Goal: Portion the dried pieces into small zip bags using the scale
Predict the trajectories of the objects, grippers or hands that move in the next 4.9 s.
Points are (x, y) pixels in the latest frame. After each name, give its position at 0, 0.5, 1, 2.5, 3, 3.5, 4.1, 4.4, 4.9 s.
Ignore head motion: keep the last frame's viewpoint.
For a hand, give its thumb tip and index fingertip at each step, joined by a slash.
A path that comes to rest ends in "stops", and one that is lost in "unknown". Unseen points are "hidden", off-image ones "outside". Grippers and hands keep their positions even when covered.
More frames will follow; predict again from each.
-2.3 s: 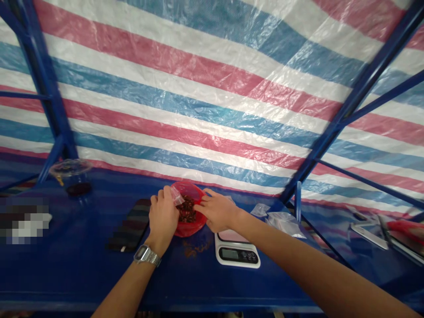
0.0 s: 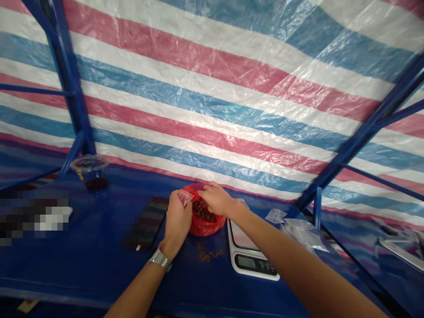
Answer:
small clear zip bag: (185, 198) (188, 194) (205, 206) (188, 211) (195, 214) (203, 216) (190, 213) (184, 210) (184, 207)
small clear plastic scoop cup: (228, 214) (202, 207) (216, 198) (204, 214) (213, 209) (212, 212) (203, 216) stops
left hand: (187, 200)/(185, 194) (189, 197)/(184, 187) (205, 210)/(207, 196) (195, 218)/(191, 207) (196, 216)/(196, 213) (203, 215)/(204, 211) (189, 219)/(189, 211) (189, 215)/(188, 208) (188, 209)/(187, 205)
right hand: (208, 204)/(200, 196) (204, 208)/(201, 207) (218, 202)/(213, 195) (213, 220)/(201, 215) (216, 213)/(211, 206) (216, 216)/(200, 214) (214, 219)/(203, 212) (208, 216)/(199, 210) (205, 218)/(201, 213)

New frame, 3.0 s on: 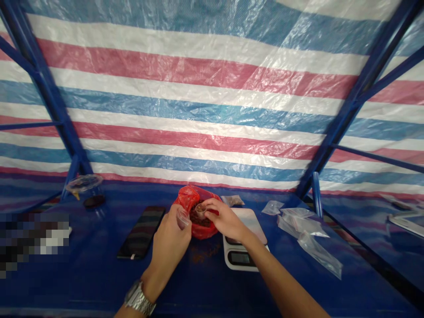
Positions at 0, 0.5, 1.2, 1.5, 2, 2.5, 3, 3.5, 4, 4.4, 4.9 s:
small clear zip bag: (183, 218) (191, 219) (181, 218) (175, 215) (173, 213) (190, 214) (185, 212) (173, 213) (191, 208) (231, 211) (252, 227)
small clear plastic scoop cup: (201, 211) (194, 213) (194, 219) (192, 218) (192, 218) (195, 209) (187, 208) (196, 203) hidden hidden hidden
left hand: (185, 220)/(186, 217) (192, 218)/(193, 214) (182, 223)/(181, 216) (182, 219)/(180, 213) (179, 214)/(178, 210) (189, 216)/(193, 214) (186, 213)/(186, 209) (180, 209)/(176, 209) (196, 212)/(191, 198) (235, 222)/(221, 189) (225, 222)/(225, 204)
right hand: (206, 214)/(200, 208) (202, 217)/(184, 218) (206, 221)/(195, 215) (201, 219)/(191, 214) (197, 220)/(192, 216) (202, 211)/(195, 205) (195, 209)/(179, 210) (201, 207)/(187, 201) (198, 212)/(194, 207) (240, 205)/(236, 205) (262, 208)/(256, 208)

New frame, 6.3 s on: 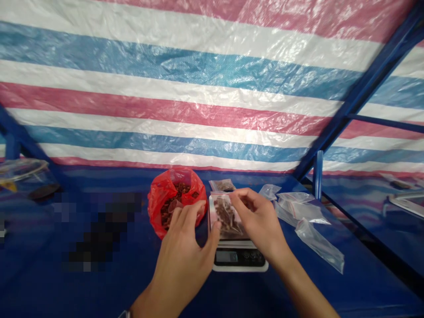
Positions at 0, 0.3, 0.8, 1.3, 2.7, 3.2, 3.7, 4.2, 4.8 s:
small clear zip bag: (225, 216) (167, 211) (153, 200) (138, 198) (141, 197) (191, 216) (238, 221) stops
small clear plastic scoop cup: hidden hidden (175, 208) (171, 201) (180, 187) hidden hidden hidden hidden
left hand: (212, 223)/(207, 205) (180, 211)/(171, 192) (151, 206)/(151, 201) (148, 198)/(148, 192) (150, 194)/(147, 189) (207, 218)/(188, 192) (205, 201)/(201, 183) (197, 210)/(200, 199) (190, 211)/(196, 203)
right hand: (229, 194)/(227, 201) (180, 207)/(174, 207) (175, 206)/(174, 200) (169, 202)/(158, 197) (172, 191)/(170, 179) (199, 202)/(197, 204) (238, 193)/(235, 199) (262, 187)/(253, 188) (256, 189)/(247, 191)

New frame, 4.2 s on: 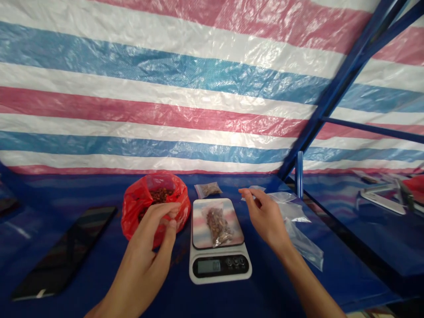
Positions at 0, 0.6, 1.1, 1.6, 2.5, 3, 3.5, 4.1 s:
small clear zip bag: (218, 225) (218, 225) (216, 225) (163, 203) (172, 200) (215, 225) stops
left hand: (175, 221)/(178, 208) (166, 222)/(174, 213) (177, 223)/(183, 217) (163, 202)/(172, 197) (174, 214)/(172, 186) (175, 218)/(174, 195) (161, 228)/(165, 214) (151, 241)/(154, 224)
right hand: (244, 190)/(237, 191) (238, 193)/(231, 195) (218, 197)/(217, 202) (165, 179)/(165, 187) (183, 185)/(185, 184) (229, 199)/(225, 196) (237, 198)/(230, 196) (230, 200)/(226, 199)

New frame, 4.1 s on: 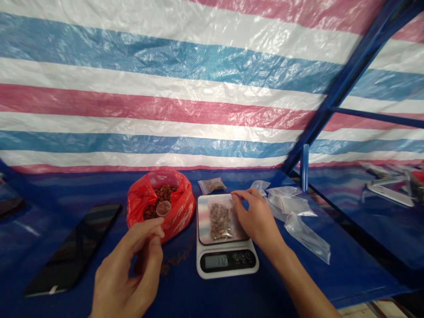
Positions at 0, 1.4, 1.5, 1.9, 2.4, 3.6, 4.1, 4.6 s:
small clear zip bag: (220, 221) (163, 193) (151, 197) (214, 211) (223, 222) (221, 223) (154, 197) (149, 200)
left hand: (158, 239)/(160, 222) (154, 194)/(163, 185) (155, 194)/(158, 182) (182, 220)/(180, 194) (181, 219)/(179, 201) (190, 222)/(193, 208) (169, 198)/(171, 207) (162, 201)/(167, 187)
right hand: (235, 196)/(230, 194) (162, 171)/(163, 178) (162, 171)/(164, 177) (221, 184)/(219, 189) (249, 190)/(242, 189) (224, 193)/(222, 197) (173, 176)/(167, 185) (170, 177)/(172, 182)

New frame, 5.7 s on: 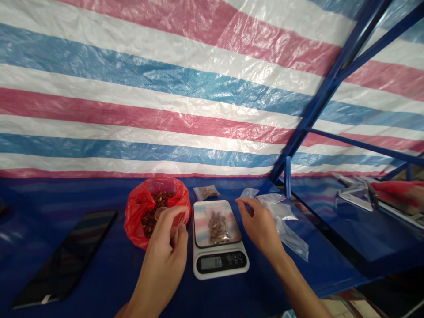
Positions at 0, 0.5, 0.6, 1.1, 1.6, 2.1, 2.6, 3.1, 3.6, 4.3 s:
small clear zip bag: (218, 226) (219, 227) (220, 226) (211, 236) (135, 227) (121, 228) (118, 225) (126, 225) (127, 222) (202, 215)
small clear plastic scoop cup: (161, 214) (161, 214) (161, 214) (161, 214) (158, 215) (155, 217) (152, 218) (141, 214) (153, 197) (147, 221)
left hand: (184, 224)/(187, 211) (185, 226)/(188, 214) (185, 225)/(190, 215) (198, 233)/(203, 226) (155, 217)/(153, 201) (132, 231)/(133, 218) (134, 226)/(131, 207) (146, 218)/(142, 211) (145, 213)/(139, 209) (195, 231)/(187, 195)
right hand: (240, 200)/(234, 202) (231, 204)/(228, 207) (229, 204)/(226, 208) (216, 208)/(215, 211) (165, 212)/(158, 212) (160, 217)/(150, 212) (157, 218)/(147, 215) (140, 215)/(126, 216) (148, 204)/(136, 202) (214, 208)/(217, 207)

